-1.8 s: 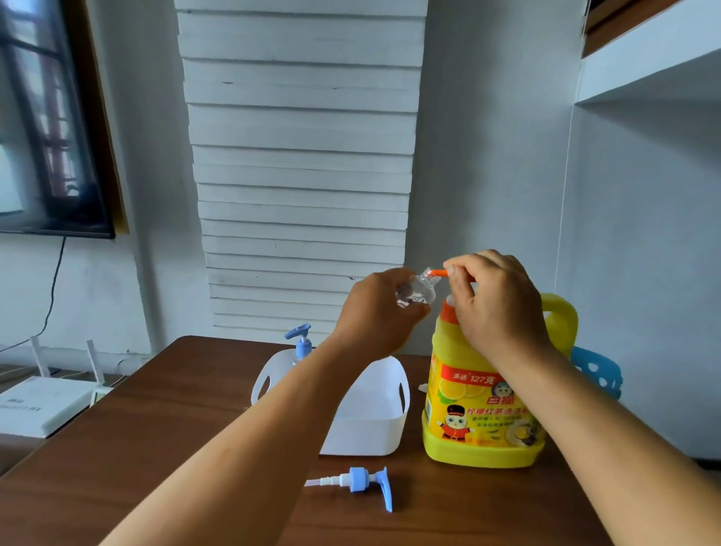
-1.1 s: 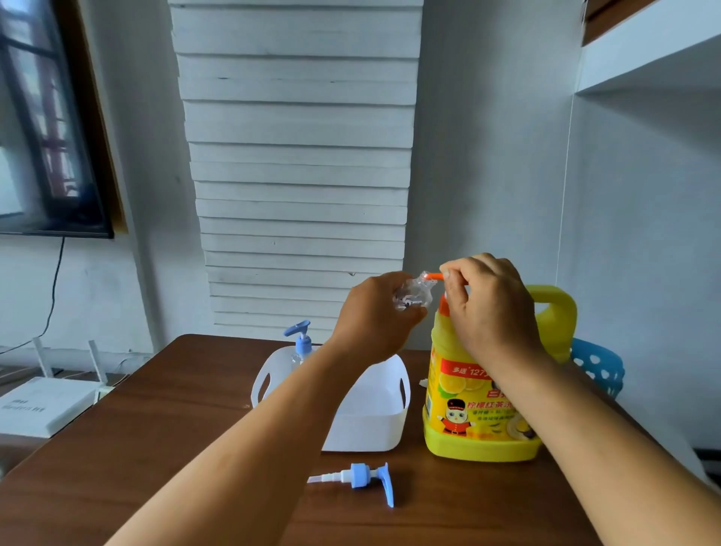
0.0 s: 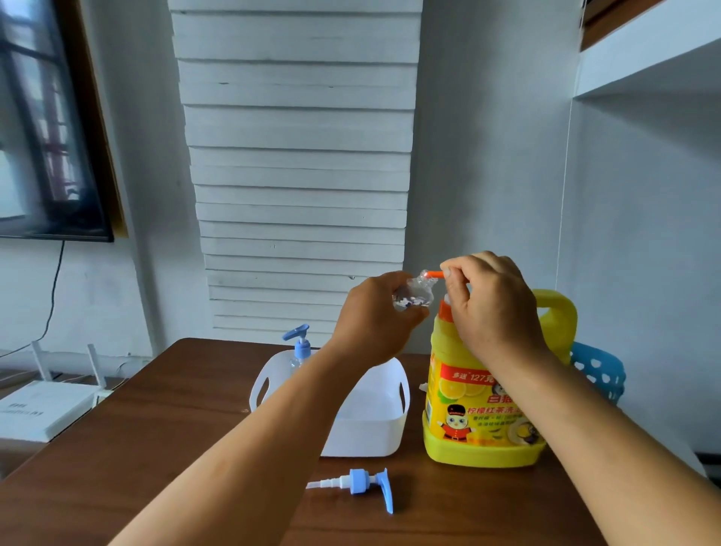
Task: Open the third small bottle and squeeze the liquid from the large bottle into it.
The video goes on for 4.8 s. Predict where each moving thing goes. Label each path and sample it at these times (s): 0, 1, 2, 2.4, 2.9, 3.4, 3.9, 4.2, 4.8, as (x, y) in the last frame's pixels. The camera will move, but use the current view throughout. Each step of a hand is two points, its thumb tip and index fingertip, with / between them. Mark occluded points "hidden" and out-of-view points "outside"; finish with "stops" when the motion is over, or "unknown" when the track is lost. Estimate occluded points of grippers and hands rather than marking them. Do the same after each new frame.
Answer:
left hand: (426, 300)/(420, 281) (422, 297)/(418, 281) (422, 305)/(419, 293) (426, 296)/(423, 281) (424, 297)/(423, 286) (424, 307)/(421, 294) (422, 308)/(419, 297) (427, 299)/(423, 287) (438, 305)/(417, 284)

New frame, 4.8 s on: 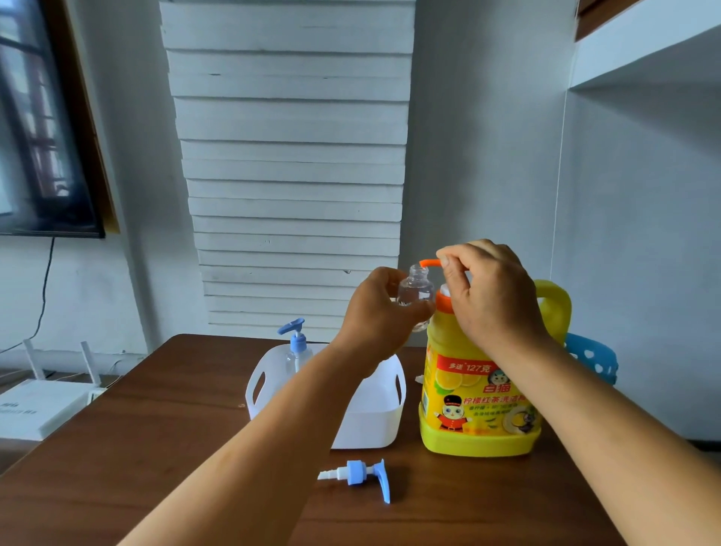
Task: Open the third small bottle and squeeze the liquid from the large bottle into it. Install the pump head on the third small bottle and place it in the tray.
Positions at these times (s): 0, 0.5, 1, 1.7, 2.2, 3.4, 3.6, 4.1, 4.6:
small clear plastic bottle: (416, 297) (390, 310) (319, 373) (289, 463) (293, 469) (321, 461) stops
blue pump head with tube: (357, 473) (357, 473) (357, 473) (355, 474) (338, 433) (322, 427) (320, 420) (319, 428) (322, 428)
left hand: (434, 297)/(412, 276) (404, 309)/(395, 290) (339, 376)/(327, 351) (302, 464)/(287, 430) (307, 468)/(292, 432) (331, 465)/(323, 423) stops
right hand: (448, 255)/(446, 251) (436, 255)/(433, 243) (346, 344)/(338, 332) (353, 475)/(356, 457) (324, 439)/(335, 425) (309, 431)/(314, 415) (302, 427)/(320, 426) (309, 430)/(315, 426) (310, 430)/(316, 424)

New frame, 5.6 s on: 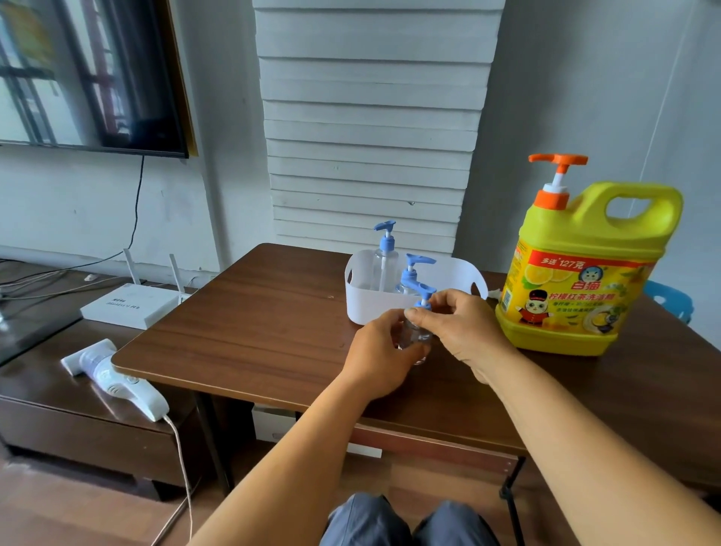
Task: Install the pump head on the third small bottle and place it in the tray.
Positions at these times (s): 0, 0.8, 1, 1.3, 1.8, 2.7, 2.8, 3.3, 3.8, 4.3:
small clear plastic bottle: (416, 338) (418, 341) (419, 342) (422, 339) (422, 330) (426, 265) (425, 267) (421, 277) (418, 287) (419, 282)
blue pump head with tube: (422, 304) (426, 308) (427, 308) (425, 306) (427, 295) (431, 245) (431, 247) (421, 255) (431, 264) (421, 259)
tall clear bottle with blue pump: (384, 268) (384, 268) (384, 268) (384, 268) (384, 268) (387, 252) (383, 249) (379, 244) (380, 196) (380, 196)
left hand: (426, 341)/(417, 311) (429, 343)/(419, 316) (431, 340)/(421, 318) (436, 343)/(415, 301) (389, 236)/(385, 214) (389, 220)/(385, 221) (383, 217)/(379, 217) (385, 215)/(374, 201) (421, 254)/(409, 272) (394, 255)/(392, 261)
right hand: (406, 306)/(416, 306) (408, 310)/(419, 301) (407, 308)/(421, 302) (417, 295)/(421, 274) (420, 267)/(420, 275) (435, 216)/(435, 223) (433, 220)/(433, 228) (420, 231)/(421, 239) (427, 246)/(421, 253) (423, 244)/(420, 249)

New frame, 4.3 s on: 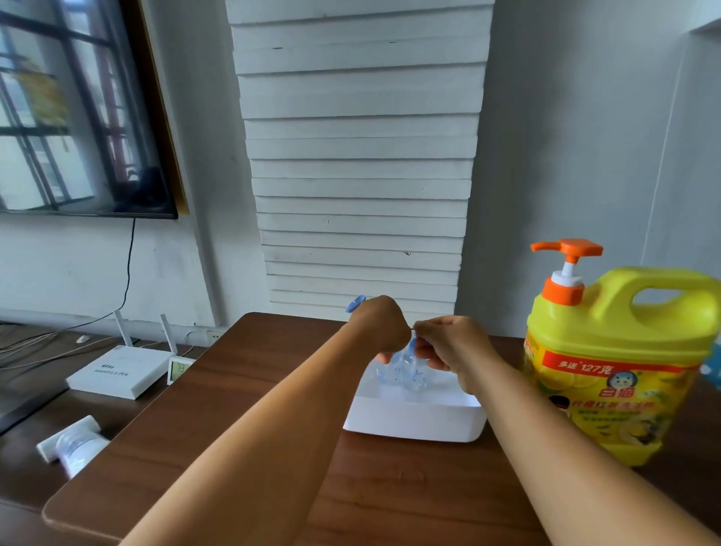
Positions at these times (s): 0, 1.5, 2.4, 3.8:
small clear plastic bottle: (415, 374) (415, 368) (345, 341) (313, 323)
blue pump head with tube: (416, 346) (418, 340) (348, 315) (316, 301)
tall clear bottle with blue pump: (356, 307) (356, 307) (279, 326) (270, 309)
small clear bottle with blue pump: (389, 370) (387, 362) (318, 335) (293, 318)
white plastic tray with handles: (410, 397) (406, 395) (339, 365) (304, 341)
left hand: (384, 340)/(382, 348) (339, 347)/(332, 334) (262, 350)/(265, 324) (240, 316)/(239, 315)
right hand: (417, 328)/(413, 333) (468, 365)/(479, 328) (403, 349)/(399, 334) (352, 326)/(374, 308)

